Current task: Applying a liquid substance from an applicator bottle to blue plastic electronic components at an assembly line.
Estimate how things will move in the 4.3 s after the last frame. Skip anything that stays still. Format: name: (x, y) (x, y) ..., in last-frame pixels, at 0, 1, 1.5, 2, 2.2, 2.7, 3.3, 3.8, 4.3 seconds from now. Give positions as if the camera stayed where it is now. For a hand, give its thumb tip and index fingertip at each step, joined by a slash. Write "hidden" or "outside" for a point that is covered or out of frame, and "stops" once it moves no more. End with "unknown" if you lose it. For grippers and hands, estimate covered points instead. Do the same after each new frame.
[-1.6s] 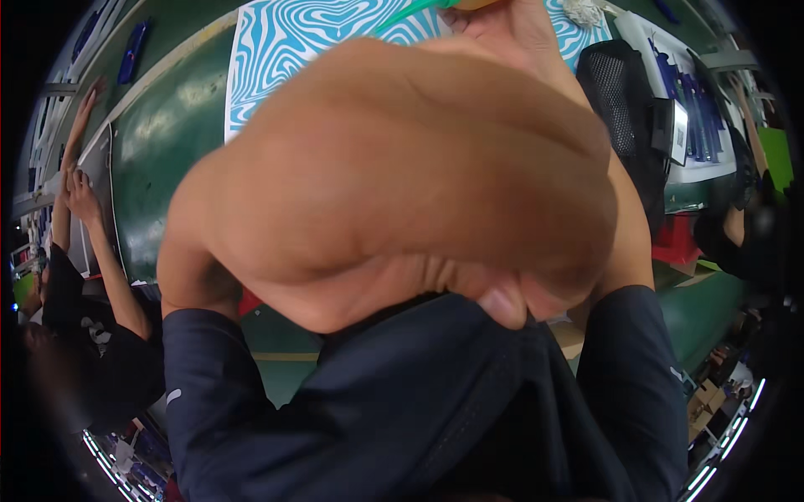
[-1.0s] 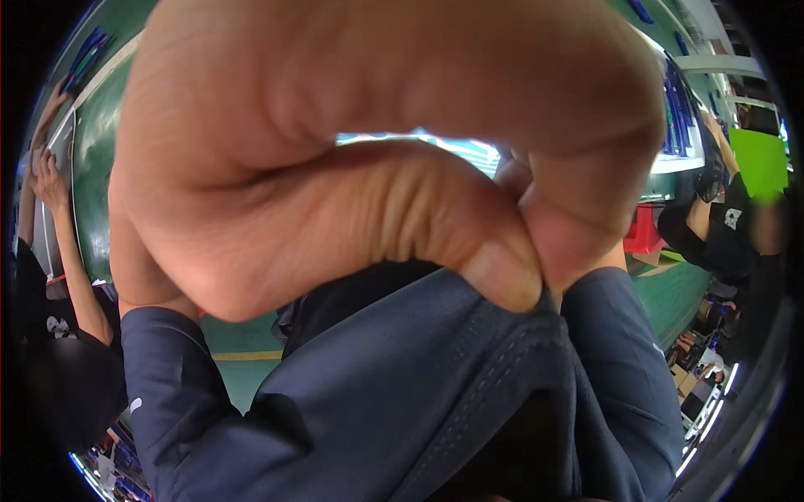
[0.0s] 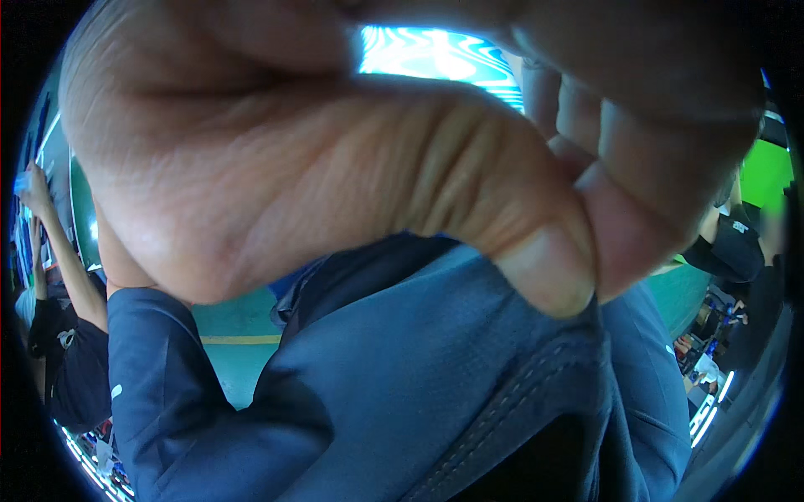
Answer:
left hand: (491, 186)/(509, 170) (491, 174)/(518, 163) (395, 152)/(425, 138) (181, 182)/(202, 160) (140, 208)/(152, 192) (297, 120)/(319, 110) (439, 175)/(463, 174) (316, 65)/(348, 57) (407, 131)/(447, 144)

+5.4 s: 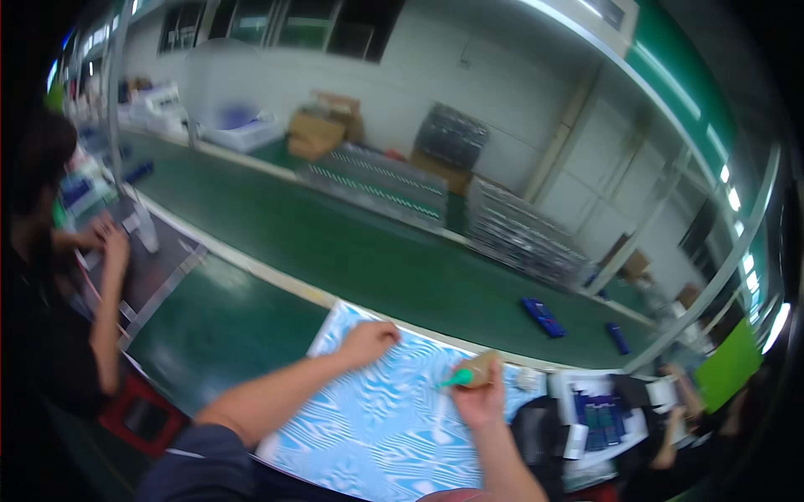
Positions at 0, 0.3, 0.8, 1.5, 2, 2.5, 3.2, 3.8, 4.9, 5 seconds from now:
amber applicator bottle with green nozzle: (477, 370) (473, 369) (468, 363) (460, 364) (459, 363) (458, 361) (483, 368) (507, 370) (468, 396) (467, 397)
blue plastic housing with circuit board: (543, 316) (543, 316) (543, 316) (543, 316) (543, 316) (515, 296) (438, 341) (415, 382) stops
left hand: (391, 340)/(397, 339) (382, 341)/(389, 342) (382, 334)/(385, 337) (485, 291)/(488, 289) (544, 328)/(536, 332) (527, 312)/(520, 316) (389, 358)/(377, 345) (377, 408)/(373, 384) (391, 417)/(382, 400) (391, 418)/(381, 401)
right hand: (500, 362)/(479, 355) (491, 361)/(473, 356) (484, 357)/(467, 349) (472, 357)/(456, 350) (476, 359)/(456, 348) (470, 354)/(453, 346) (502, 358)/(479, 356) (530, 361)/(514, 353) (469, 404)/(485, 368) (465, 406)/(483, 369)

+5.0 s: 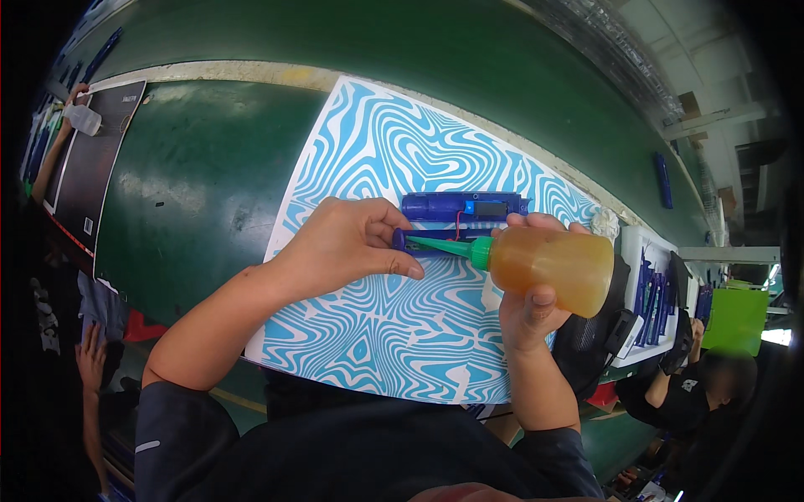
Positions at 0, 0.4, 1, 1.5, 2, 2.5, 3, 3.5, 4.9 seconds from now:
amber applicator bottle with green nozzle: (545, 266) (543, 274) (588, 223) (574, 245) (554, 247) (561, 247) (589, 216) (547, 193) (543, 201)
blue plastic housing with circuit board: (461, 221) (463, 222) (477, 244) (484, 253) (473, 248) (474, 242) (442, 214) (412, 54) (463, 22)
left hand: (416, 274)/(403, 237) (414, 272)/(401, 237) (407, 273)/(403, 232) (405, 261)/(416, 228) (405, 264)/(421, 236) (406, 259)/(419, 230) (406, 217)/(403, 180) (397, 79)/(378, 55) (433, 168)/(434, 161)
right hand: (546, 296)/(573, 216) (533, 310)/(576, 221) (621, 220)/(586, 195) (600, 252)/(590, 203) (567, 259)/(564, 207) (570, 260)/(570, 207) (615, 211)/(593, 190) (584, 188)/(556, 168) (573, 196)/(539, 174)

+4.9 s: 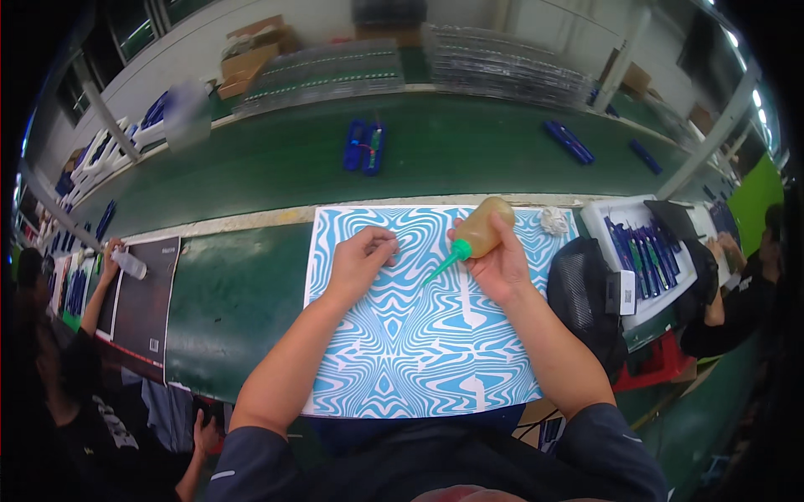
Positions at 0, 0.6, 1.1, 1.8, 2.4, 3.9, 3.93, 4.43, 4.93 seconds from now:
amber applicator bottle with green nozzle: (482, 230) (462, 229) (443, 225) (448, 228) (444, 222) (503, 229) (500, 231) (482, 250) (502, 233)
blue plastic housing with circuit board: (569, 142) (569, 142) (569, 142) (555, 148) (532, 151) (431, 264) stops
left hand: (392, 245)/(393, 240) (361, 225)/(363, 224) (513, 138)/(512, 130) (541, 168)/(539, 154) (504, 166)/(496, 157) (413, 307)/(403, 265) stops
right hand: (496, 213)/(475, 213) (474, 215)/(455, 213) (453, 209)/(439, 205) (454, 208)/(434, 204) (452, 208)/(435, 206) (509, 221)/(505, 203) (506, 224)/(503, 204) (476, 254)/(490, 216) (501, 231)/(505, 203)

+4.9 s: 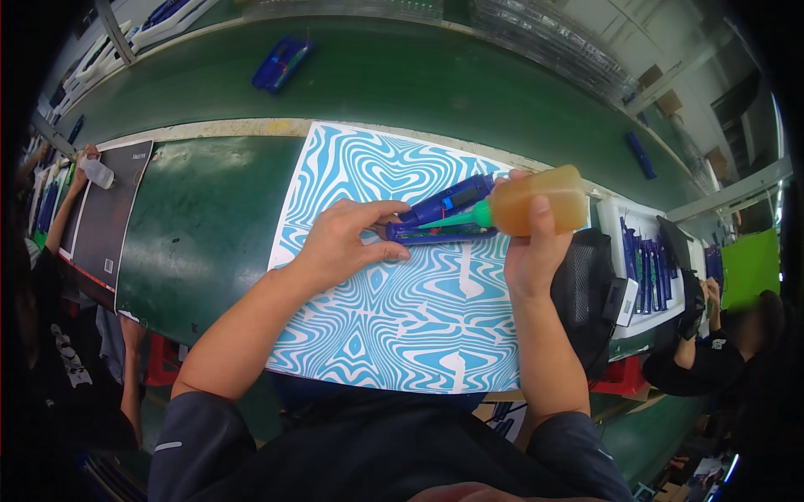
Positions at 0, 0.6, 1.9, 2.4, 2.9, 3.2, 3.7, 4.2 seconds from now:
amber applicator bottle with green nozzle: (534, 203) (536, 196) (530, 201) (539, 187) (545, 181) (543, 177) (553, 175) (497, 164)
blue plastic housing with circuit board: (443, 213) (442, 219) (445, 223) (460, 230) (507, 258) (505, 249) (511, 168) (506, 99)
left hand: (406, 263)/(404, 211) (398, 247)/(406, 193) (396, 246)/(413, 199) (389, 244)/(405, 192) (401, 231)/(416, 208) (410, 223)/(416, 213) (415, 143)/(411, 136) (450, 81)/(435, 82)
right hand: (538, 201)/(542, 171) (557, 184)/(543, 170) (541, 192)/(534, 173) (571, 175)/(542, 166) (574, 173)/(545, 160) (573, 173)/(543, 156) (583, 173)/(553, 155) (516, 153)/(488, 145)

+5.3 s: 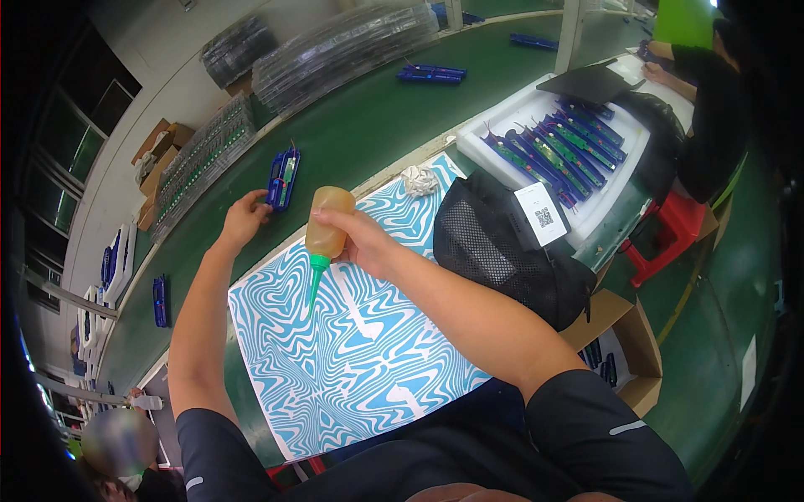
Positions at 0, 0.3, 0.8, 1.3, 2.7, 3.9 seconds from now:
amber applicator bottle with green nozzle: (328, 225) (325, 227) (327, 226) hidden (325, 225) (355, 210)
blue plastic housing with circuit board: (431, 74) (431, 74) (431, 74) (416, 80) (377, 126) (283, 321)
left hand: (264, 206)/(265, 192) (276, 182)/(281, 170) (402, 98)/(412, 84) (425, 103)/(437, 72) (355, 160)/(352, 151) (306, 345)/(283, 308)
right hand: (318, 212)/(315, 217) (315, 214)/(312, 217) (316, 214)/(318, 206) (321, 209)/(324, 209) (312, 215)/(314, 212) (347, 194)/(350, 191)

